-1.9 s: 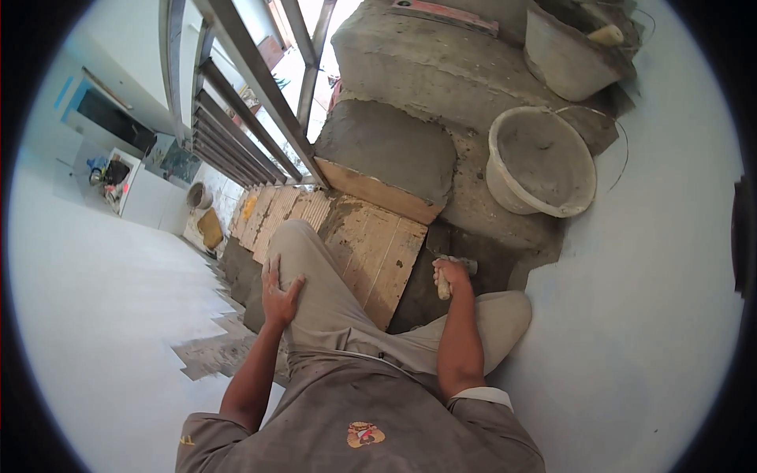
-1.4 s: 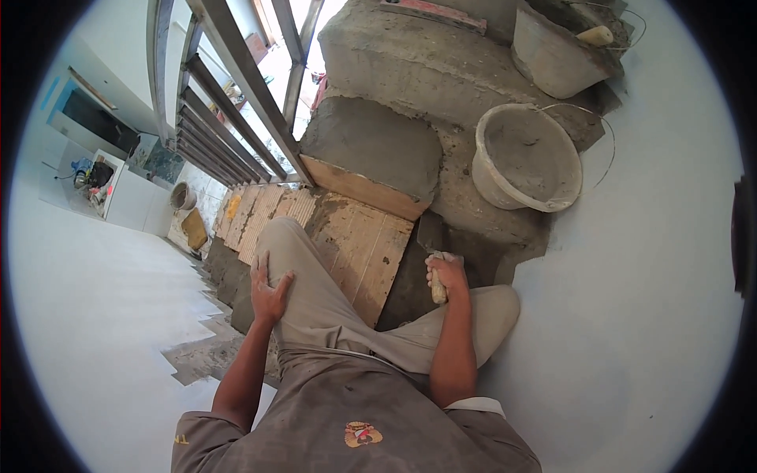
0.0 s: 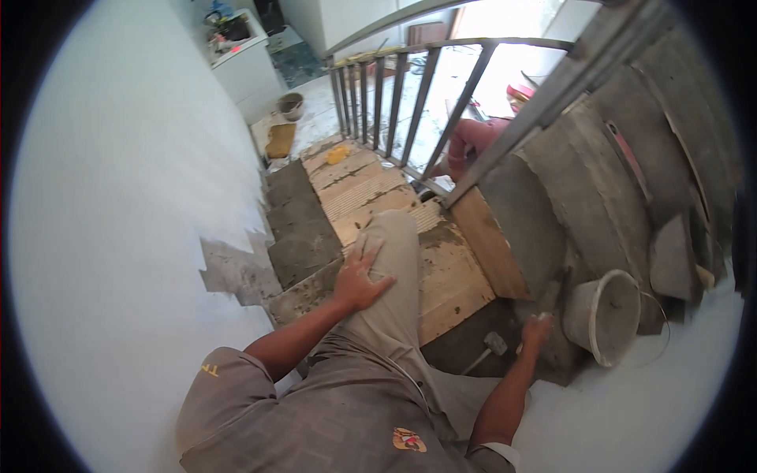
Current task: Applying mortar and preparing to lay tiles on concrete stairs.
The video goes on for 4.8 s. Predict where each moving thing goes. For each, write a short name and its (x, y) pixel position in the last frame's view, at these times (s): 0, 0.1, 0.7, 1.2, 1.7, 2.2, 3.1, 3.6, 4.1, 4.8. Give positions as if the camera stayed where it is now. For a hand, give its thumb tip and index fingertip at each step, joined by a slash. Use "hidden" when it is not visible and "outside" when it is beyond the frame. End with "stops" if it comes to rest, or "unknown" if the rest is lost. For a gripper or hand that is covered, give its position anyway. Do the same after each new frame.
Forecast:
wooden-handled mortar trowel: (545, 307) (543, 315) (471, 343) (470, 334) (466, 318) (473, 329) hidden hidden hidden hidden
left hand: (391, 280)/(379, 241) (389, 281)/(376, 242) (393, 281)/(375, 238) (383, 268)/(360, 231) (368, 271)/(343, 236) (348, 276)/(324, 251) (432, 243)/(432, 203) (416, 291)/(420, 258) unknown
right hand: (539, 313)/(553, 315) (535, 319)/(548, 323) (460, 343)/(460, 343) (469, 333)/(467, 332) (463, 320)/(460, 321) (474, 331)/(469, 331) (462, 395)/(468, 401) (438, 391)/(442, 392) (442, 389)/(445, 391) (439, 393)/(442, 396)

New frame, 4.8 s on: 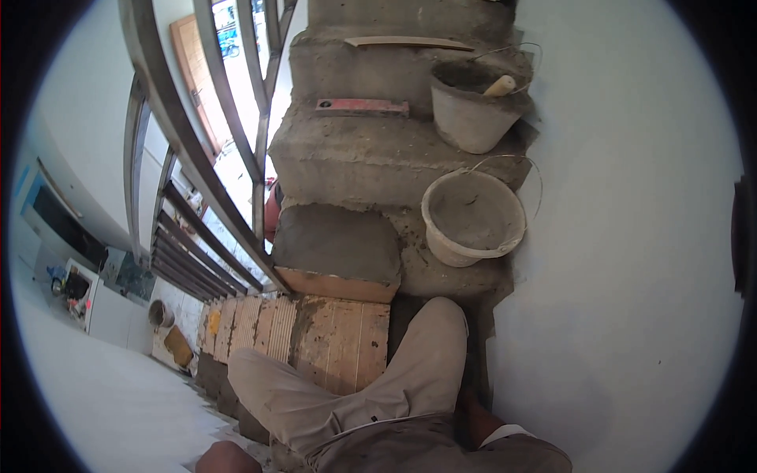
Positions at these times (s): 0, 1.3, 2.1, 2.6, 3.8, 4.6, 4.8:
right hand: (456, 392)/(462, 390) (451, 392)/(458, 392) (444, 408)/(454, 407) (436, 440)/(444, 436) (151, 52)/(189, 32) (150, 52)/(175, 42) (151, 54)/(175, 50)

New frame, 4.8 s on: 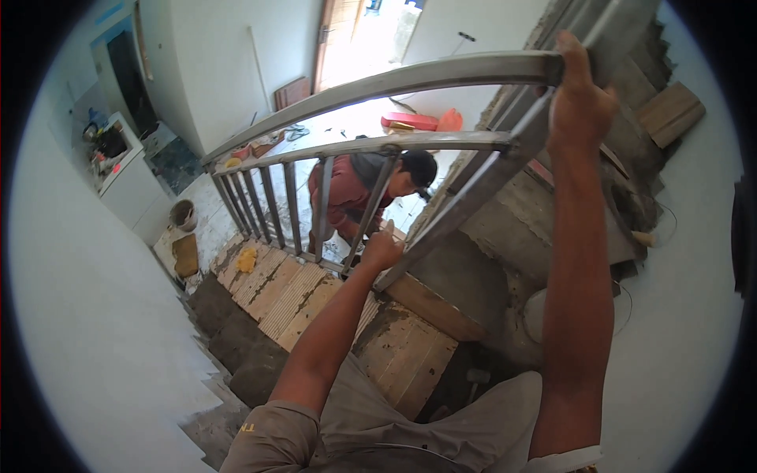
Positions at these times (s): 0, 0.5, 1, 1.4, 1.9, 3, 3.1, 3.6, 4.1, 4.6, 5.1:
left hand: (399, 243)/(388, 223) (386, 249)/(378, 231) (375, 349)/(361, 335) (375, 341)/(359, 324) (394, 273)/(381, 250) (396, 354)/(386, 333) (398, 352)/(388, 333) (402, 235)/(402, 202) (395, 247)/(392, 215) (390, 280)/(377, 246) (403, 362)/(392, 353)
right hand: (554, 32)/(552, 47) (550, 39)/(551, 52) (519, 27)/(537, 43) (515, 22)/(532, 37) (551, 28)/(551, 37) (548, 30)/(552, 35) (552, 31)/(553, 35) (556, 28)/(555, 34) (551, 26)/(552, 32) (548, 28)/(546, 42) (525, 29)/(541, 45)

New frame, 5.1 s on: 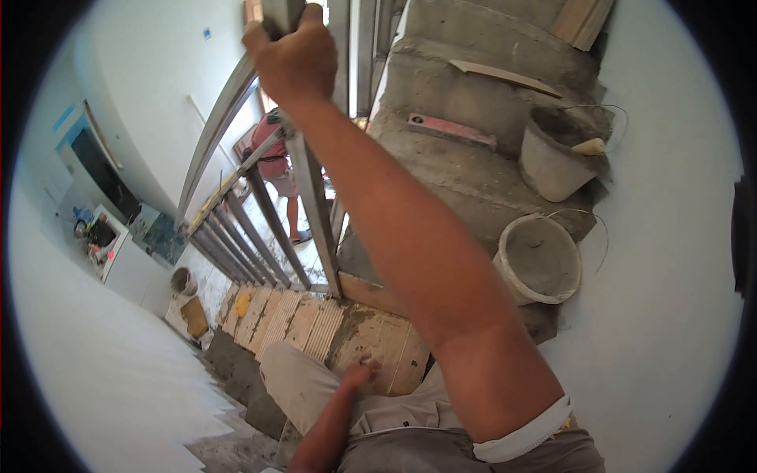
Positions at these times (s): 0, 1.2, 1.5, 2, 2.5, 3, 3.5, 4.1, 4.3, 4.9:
ribbed beige tile strip: (505, 76) (506, 76) (514, 83) (461, 268) (414, 284) (400, 274) (395, 273) (395, 272) (395, 272) (399, 276)
left hand: (378, 360)/(371, 354) (324, 106)/(258, 72) (340, 107)/(268, 72) (422, 245)/(430, 243) (385, 284)/(389, 284) (372, 284)/(371, 290) (367, 281)/(361, 291) (369, 283)/(363, 292) (371, 294)/(365, 304) (351, 339)/(349, 344)
right hand: (255, 34)/(297, 26) (467, 69)/(465, 72) (512, 121)/(501, 114) (504, 342)/(489, 330) (453, 337)/(470, 297) (445, 316)/(455, 274) (441, 311)/(448, 271) stops

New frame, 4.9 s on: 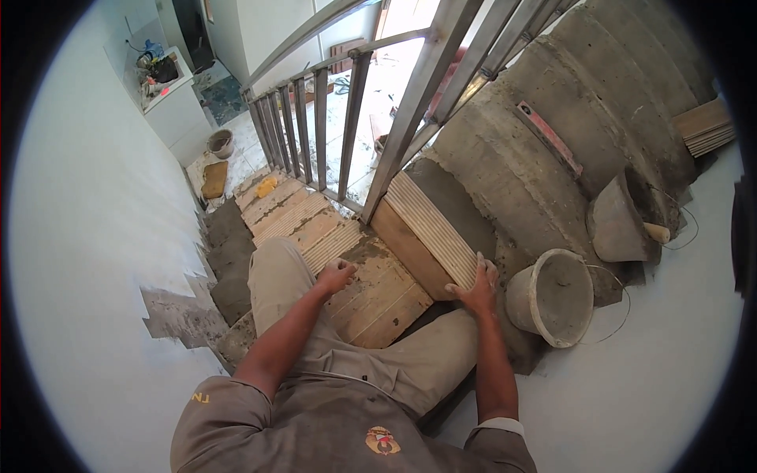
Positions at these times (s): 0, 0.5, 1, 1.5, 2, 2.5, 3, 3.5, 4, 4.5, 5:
red tape measure: hidden hidden hidden hidden hidden hidden (315, 135) (300, 179) (349, 323) (337, 332) (325, 334)
left hand: (355, 266)/(350, 270) (353, 256)/(349, 259) (338, 160)/(337, 168) (284, 146)/(285, 154) (235, 162)/(239, 173) (275, 165)/(280, 176) (308, 142)/(313, 159) (292, 169)/(293, 170) (364, 299)/(369, 287) (363, 314)/(358, 292) (339, 307)/(343, 320)
right hand: (450, 287)/(482, 254) (451, 286)/(485, 256) (464, 331)/(495, 323) (470, 355)/(482, 356) (477, 349)/(482, 363) (481, 349)/(481, 351) (483, 352)/(481, 357) (474, 353)/(482, 359) (378, 304)/(375, 298) (367, 305)/(361, 303) (484, 206)/(483, 209)

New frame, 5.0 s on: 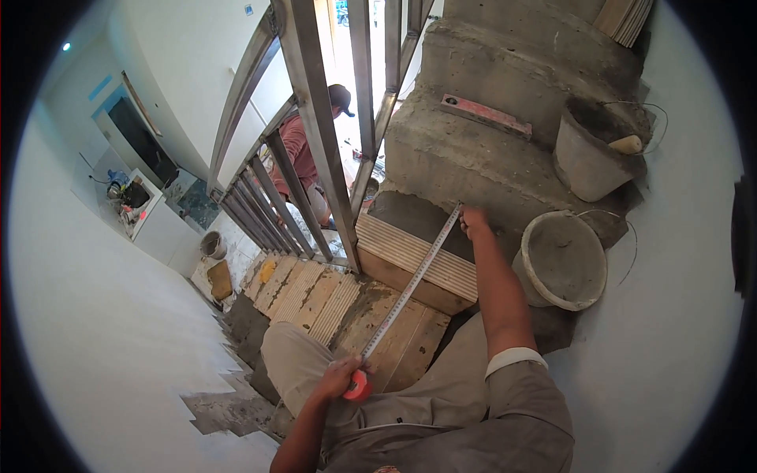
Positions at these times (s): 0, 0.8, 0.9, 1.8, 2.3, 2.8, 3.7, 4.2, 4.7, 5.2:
red tape measure: (356, 385) (366, 382) (367, 383) (365, 384) (366, 383) (362, 385) (362, 385) (360, 384) (337, 384) (259, 222)
left hand: (358, 358)/(367, 368) (370, 356)/(382, 367) (370, 356)/(382, 366) (369, 356)/(381, 367) (369, 356)/(379, 366) (366, 358)/(376, 370) (364, 358)/(375, 369) (363, 357)/(374, 368) (330, 350)/(335, 342) (241, 216)/(249, 211)
right hand: (460, 209)/(459, 212) (450, 209)/(458, 212) (449, 209)/(459, 211) (450, 209)/(454, 209) (450, 210)/(454, 209) (446, 211)/(452, 209) (446, 211)/(452, 207) (446, 211)/(452, 208) (379, 306)/(381, 304) (477, 346)/(480, 341)

